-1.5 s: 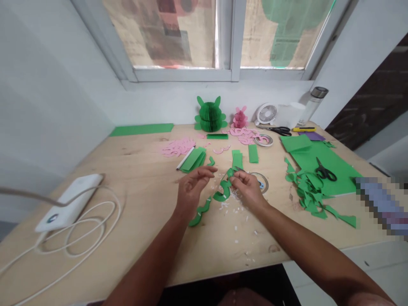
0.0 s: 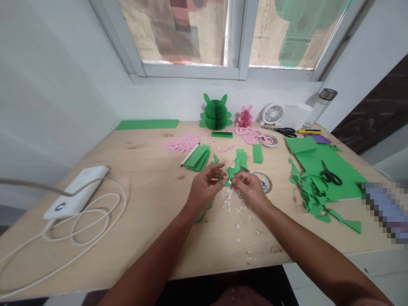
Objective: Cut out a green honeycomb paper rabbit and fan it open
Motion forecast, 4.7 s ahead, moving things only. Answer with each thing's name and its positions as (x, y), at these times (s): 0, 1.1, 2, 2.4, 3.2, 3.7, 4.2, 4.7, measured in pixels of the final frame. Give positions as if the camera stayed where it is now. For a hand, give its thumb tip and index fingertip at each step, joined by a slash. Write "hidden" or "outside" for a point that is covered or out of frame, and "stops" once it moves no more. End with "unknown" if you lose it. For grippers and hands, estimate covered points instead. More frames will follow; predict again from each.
green wavy paper cutout: (231, 173) (235, 169) (235, 168) (236, 169) (234, 171) (233, 172) (229, 175) (225, 180)
left hand: (227, 181)/(224, 167) (231, 183)/(231, 186) (229, 182)/(231, 183) (230, 182)/(230, 186) (225, 183)/(227, 187) (213, 173)/(216, 172) (218, 173)/(218, 173) (224, 177)/(224, 180)

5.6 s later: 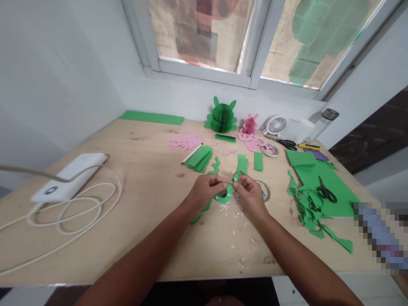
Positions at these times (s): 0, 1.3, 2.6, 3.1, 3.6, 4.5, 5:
green wavy paper cutout: (229, 190) (231, 189) (228, 191) (228, 192) (230, 190) (228, 184) (233, 179)
left hand: (230, 185)/(229, 188) (232, 188)/(227, 189) (226, 185)/(229, 185) (224, 185)/(228, 185) (220, 180)/(223, 182) (228, 184)/(226, 178) (229, 185)/(231, 186)
right hand: (233, 184)/(237, 186) (234, 183)/(235, 187) (231, 190)/(228, 191) (231, 190)/(229, 194) (232, 184)/(232, 188) (232, 184)/(232, 190) (234, 182)/(238, 190)

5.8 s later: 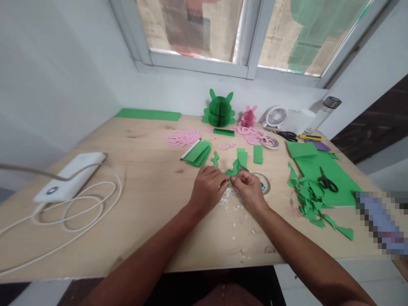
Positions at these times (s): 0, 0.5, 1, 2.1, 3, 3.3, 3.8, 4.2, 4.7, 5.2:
left hand: (229, 180)/(228, 182) (229, 181)/(229, 184) (225, 180)/(229, 183) (227, 180)/(229, 185) (224, 174)/(225, 175) (228, 178)/(228, 177) (227, 178)/(226, 174) (225, 176)/(225, 173) (227, 179)/(230, 177) (227, 179)/(229, 178)
right hand: (231, 178)/(236, 185) (231, 178)/(236, 185) (231, 179)/(236, 185) (231, 178)/(236, 185) (236, 174)/(240, 181) (236, 173)/(238, 178) (234, 175)/(234, 177) stops

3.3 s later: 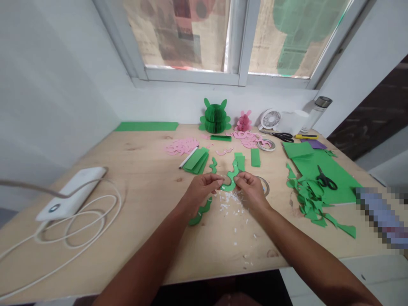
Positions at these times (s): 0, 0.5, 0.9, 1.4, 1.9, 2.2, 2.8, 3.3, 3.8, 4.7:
left hand: (225, 183)/(225, 182) (224, 183)/(223, 179) (222, 181)/(222, 179) (224, 184)/(227, 182) (225, 184)/(227, 183) (224, 184)/(228, 184) (226, 184)/(227, 185) (224, 184)/(226, 185) (227, 184)/(227, 186) (221, 185)/(222, 190)
right hand: (233, 177)/(236, 183) (231, 179)/(232, 182) (233, 178)/(235, 182) (231, 180)/(234, 180) (229, 182)/(232, 183) (229, 182)/(232, 183) (230, 182)/(233, 184) (230, 182)/(234, 186) (230, 182)/(236, 187) (228, 185)/(235, 191)

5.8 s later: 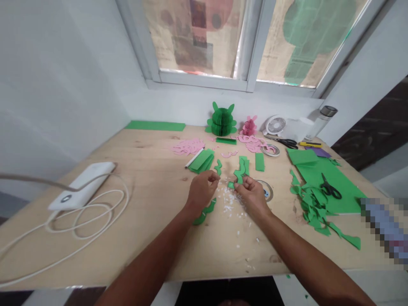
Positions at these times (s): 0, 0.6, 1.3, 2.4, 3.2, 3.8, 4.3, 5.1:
green wavy paper cutout: (238, 176) (237, 176) (230, 181) (229, 181) (231, 181) (231, 181) (228, 180) (234, 175)
left hand: (217, 180)/(219, 182) (227, 181)/(227, 187) (226, 180)/(228, 181) (226, 179)/(225, 185) (228, 183)/(228, 179) (229, 181)/(224, 179) (225, 178)/(220, 177) (214, 202)/(214, 199)
right hand: (234, 184)/(237, 185) (234, 184)/(237, 186) (228, 192)/(231, 192) (231, 187)/(231, 190) (234, 185)/(231, 189) (231, 187)/(232, 191) (230, 188)/(232, 193) (236, 182)/(238, 187)

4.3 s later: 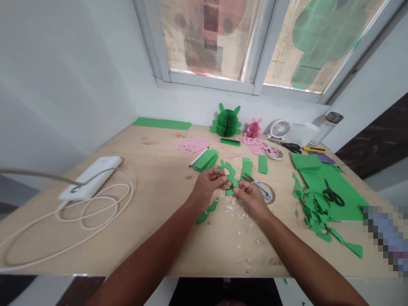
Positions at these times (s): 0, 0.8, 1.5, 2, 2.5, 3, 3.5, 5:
green wavy paper cutout: (232, 180) (238, 175) (238, 175) (240, 174) (236, 173) (232, 176) stops
green wavy paper cutout: (208, 211) (208, 211) (211, 205) (215, 195) (232, 180) stops
left hand: (230, 178)/(224, 176) (217, 201)/(217, 198) (204, 210)/(207, 209) (219, 192)/(217, 186) (229, 178)/(226, 176) (230, 179)/(226, 177) stops
right hand: (234, 188)/(235, 193) (240, 183)/(241, 188) (239, 183)/(241, 189) (241, 181)/(242, 188) (237, 184)/(239, 190) (234, 190)/(235, 195) stops

